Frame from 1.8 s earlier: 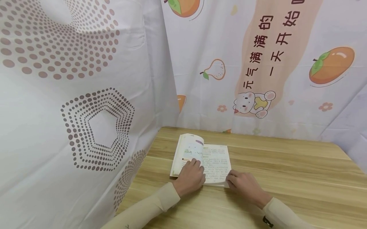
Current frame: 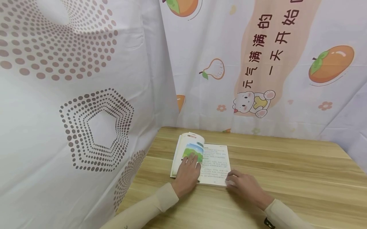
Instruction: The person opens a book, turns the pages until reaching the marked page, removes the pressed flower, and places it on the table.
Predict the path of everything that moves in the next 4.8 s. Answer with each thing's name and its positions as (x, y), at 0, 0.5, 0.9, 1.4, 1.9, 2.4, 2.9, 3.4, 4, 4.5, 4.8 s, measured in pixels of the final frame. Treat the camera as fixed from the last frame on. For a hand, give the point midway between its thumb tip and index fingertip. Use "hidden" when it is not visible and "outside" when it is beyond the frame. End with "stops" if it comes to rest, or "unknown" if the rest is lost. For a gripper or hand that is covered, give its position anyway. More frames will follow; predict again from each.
left hand: (196, 170) (195, 173) (196, 173) (206, 179) (204, 176) (202, 163) (194, 165) (192, 169) (197, 174) (207, 181) (207, 180)
right hand: (227, 186) (227, 185) (228, 183) (227, 181) (222, 174) (226, 178) (226, 185) (228, 187) (229, 182) (229, 182) (227, 179)

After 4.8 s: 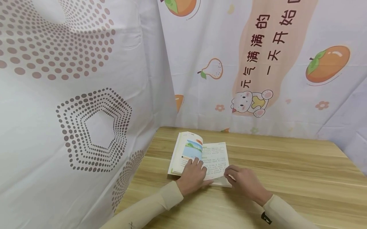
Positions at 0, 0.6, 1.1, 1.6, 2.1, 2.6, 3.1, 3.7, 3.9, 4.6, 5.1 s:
left hand: (206, 179) (200, 170) (196, 158) (194, 168) (193, 172) (202, 177) (203, 177) (201, 162) (198, 166) (192, 171) (196, 173)
right hand: (226, 179) (225, 172) (224, 179) (226, 187) (227, 182) (226, 181) (224, 177) (227, 177) (226, 180) (227, 185) (228, 182)

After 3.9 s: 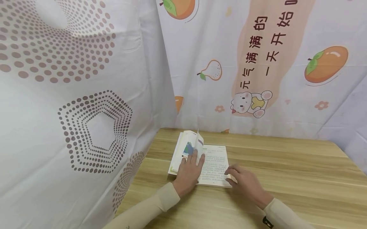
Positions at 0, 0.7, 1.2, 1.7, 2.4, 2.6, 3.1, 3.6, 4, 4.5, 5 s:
left hand: (198, 167) (192, 172) (196, 174) (205, 180) (202, 175) (203, 166) (199, 164) (197, 173) (197, 170) (204, 179) (205, 178)
right hand: (226, 180) (227, 186) (228, 183) (227, 181) (227, 172) (228, 174) (226, 181) (226, 188) (226, 184) (225, 182) (225, 180)

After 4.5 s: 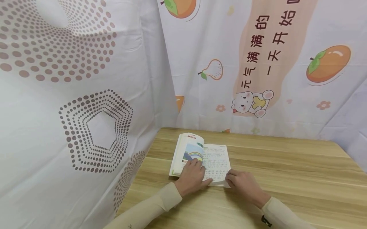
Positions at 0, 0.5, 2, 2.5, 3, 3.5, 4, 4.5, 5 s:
left hand: (204, 178) (206, 178) (194, 168) stops
right hand: (226, 182) (225, 179) (226, 176) (218, 175) (211, 171) (214, 168) (215, 169) (216, 169) (219, 168)

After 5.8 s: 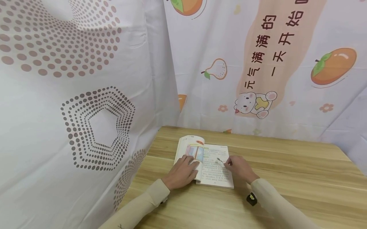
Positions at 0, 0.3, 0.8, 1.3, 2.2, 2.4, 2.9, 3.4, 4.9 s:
small pressed flower with stem: (220, 160) (222, 159) (226, 159) (231, 159) (241, 162) (243, 162) (246, 166) (249, 170) (250, 170)
right hand: (226, 168) (229, 168) (234, 167) (238, 168) (247, 169) (249, 170) (253, 174) (256, 178) (231, 188)

